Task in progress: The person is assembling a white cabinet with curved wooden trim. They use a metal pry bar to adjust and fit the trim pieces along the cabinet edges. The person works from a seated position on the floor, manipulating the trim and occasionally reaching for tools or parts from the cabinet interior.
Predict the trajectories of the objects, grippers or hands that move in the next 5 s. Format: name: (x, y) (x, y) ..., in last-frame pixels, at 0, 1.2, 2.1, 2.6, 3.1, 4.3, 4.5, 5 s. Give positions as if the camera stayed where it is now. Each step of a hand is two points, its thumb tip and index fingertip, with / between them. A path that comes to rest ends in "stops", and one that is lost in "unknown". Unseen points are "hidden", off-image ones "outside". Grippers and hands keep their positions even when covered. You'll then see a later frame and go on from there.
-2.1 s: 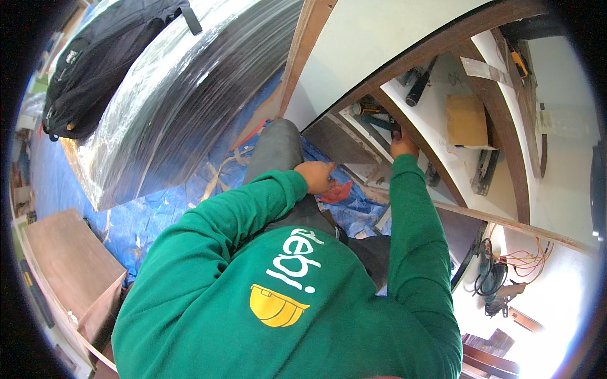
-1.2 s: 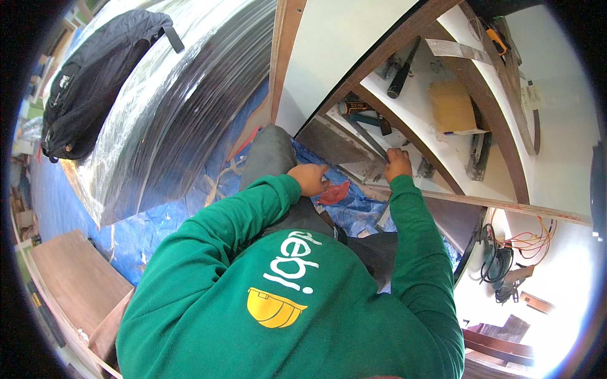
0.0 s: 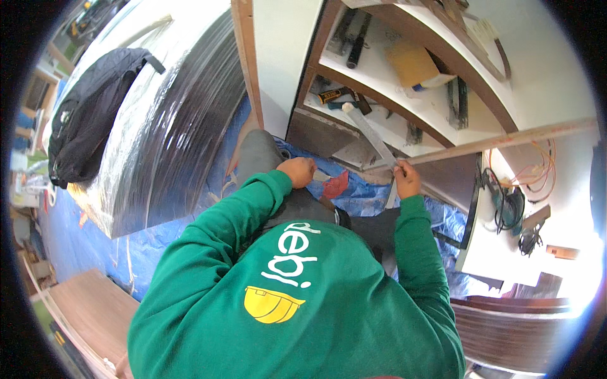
steel ruler with taped end: (371, 136) (348, 145) (364, 160) (351, 176) (288, 137) (319, 149) (347, 163) (380, 186)
left hand: (315, 168)/(309, 169) (346, 187)/(341, 192) (330, 167)/(320, 182) (349, 181)/(358, 161) (261, 162)/(257, 159) (290, 171)/(286, 162) (315, 174)/(315, 158) (357, 175)/(377, 166)
right hand: (394, 168)/(396, 162) (378, 179)/(384, 159) (408, 188)/(412, 177) (381, 183)/(386, 175) (363, 131)/(362, 123) (398, 189)/(397, 188) (384, 191)/(382, 184) (377, 181)/(367, 183)

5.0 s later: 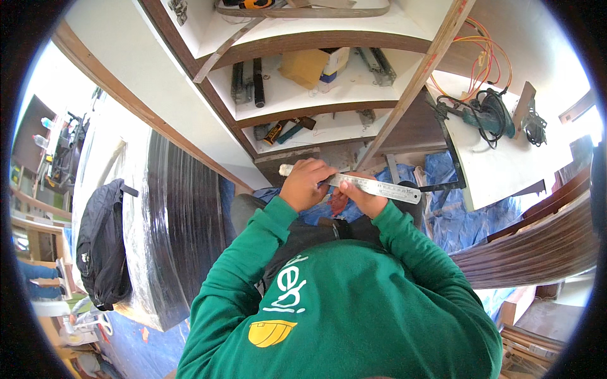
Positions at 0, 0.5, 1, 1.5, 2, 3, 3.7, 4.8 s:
steel ruler with taped end: (353, 182) (411, 141) (416, 129) (408, 141) (409, 125) (410, 116) (348, 132) (306, 138)
left hand: (324, 186)/(334, 169) (302, 199)/(304, 194) (271, 201)/(268, 204) (276, 203)/(271, 206) (278, 203)/(272, 206) stops
right hand: (341, 182)/(338, 187) (400, 130)/(394, 131) (403, 117)/(395, 118) (397, 131)/(396, 126) (399, 117)/(395, 125) (396, 111)/(393, 119) (331, 130)/(338, 130) (295, 136)/(302, 125)

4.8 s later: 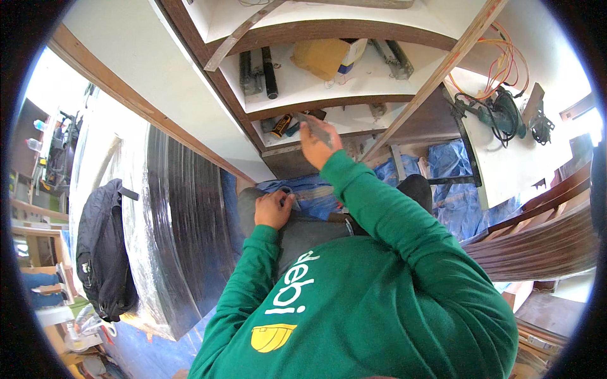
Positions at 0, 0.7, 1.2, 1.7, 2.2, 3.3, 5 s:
steel ruler with taped end: (319, 131) (387, 106) (311, 140) (378, 154) (312, 190) (249, 159) (384, 139)
left hand: (292, 197)/(284, 200) (290, 198)/(284, 202) (283, 197)/(280, 198) (308, 166)/(314, 159) (302, 217)/(304, 193) (259, 188)/(247, 186) (259, 191)/(250, 187)
right hand: (307, 129)/(313, 117) (369, 107)/(375, 117) (295, 147)/(299, 145) (386, 142)/(381, 142) (345, 172)/(346, 178) (253, 128)/(248, 131) (374, 113)/(374, 116)

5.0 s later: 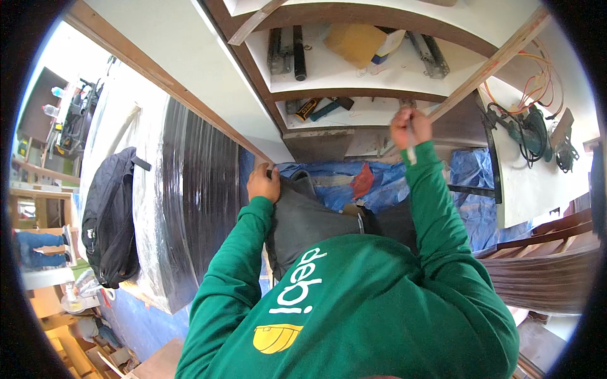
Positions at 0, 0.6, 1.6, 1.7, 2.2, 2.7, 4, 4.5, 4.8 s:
steel ruler with taped end: (411, 135) (411, 141) (438, 206) (437, 211) (435, 208) (436, 209) (435, 207) stops
left hand: (276, 169)/(268, 164) (273, 169)/(264, 164) (330, 139)/(317, 112) (325, 125)/(302, 109) (335, 75)/(332, 76) (441, 103)/(439, 104) (274, 102)/(277, 98) (280, 100)/(280, 97) (286, 97)/(287, 96)
right hand: (403, 106)/(403, 109) (405, 111)/(403, 113) (435, 198)/(431, 200) (436, 198)/(432, 200) (433, 194)/(428, 195) (435, 197)/(430, 196) (433, 192)/(428, 194) stops

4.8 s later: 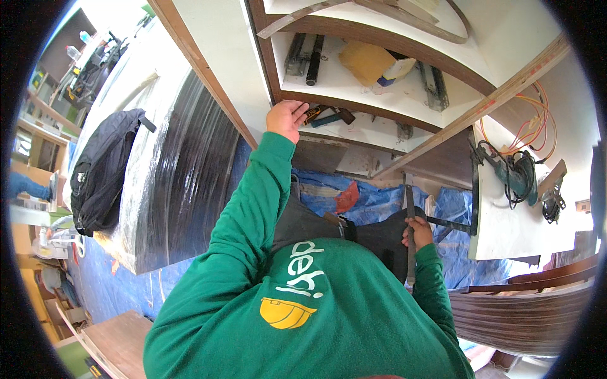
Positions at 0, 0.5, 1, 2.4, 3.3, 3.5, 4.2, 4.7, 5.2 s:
steel ruler with taped end: (411, 233) (412, 233) (411, 233) (411, 234) (412, 234) (413, 234) (411, 233) (411, 233) (375, 188)
left hand: (294, 101)/(295, 101) (341, 109)/(340, 107) (355, 113)/(357, 110) (407, 129)/(407, 125) (290, 102)/(291, 100) (305, 103)/(305, 101) (307, 99)/(304, 99) (384, 120)/(384, 119) (306, 156)/(297, 154)
right hand: (411, 220)/(406, 220) (411, 219)/(407, 220) (411, 220)/(408, 221) (411, 219)/(407, 221) (412, 219)/(407, 221) (412, 218)/(407, 220) (411, 219)/(407, 220) (411, 219)/(407, 220) (374, 164)/(371, 170)

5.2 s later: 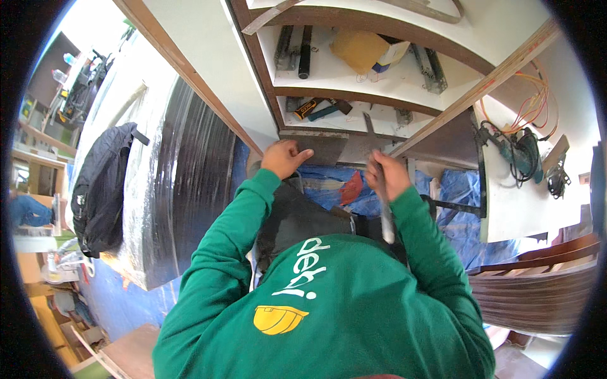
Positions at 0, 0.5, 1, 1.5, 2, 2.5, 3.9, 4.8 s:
steel ruler with taped end: (379, 177) (256, 138) (240, 129) (291, 107) (270, 102) (346, 152) (442, 127) (443, 131)
left hand: (306, 152)/(296, 149) (273, 160)/(263, 153) (274, 160)/(265, 151) (273, 162)/(265, 153) (274, 161)/(265, 152) (273, 161)/(264, 154) stops
right hand: (376, 153)/(374, 159) (282, 103)/(278, 105) (276, 102)/(272, 103) (310, 101)/(306, 101) (301, 99)/(297, 98) (370, 143)/(369, 141) (440, 119)/(431, 123) (429, 123)/(424, 130)

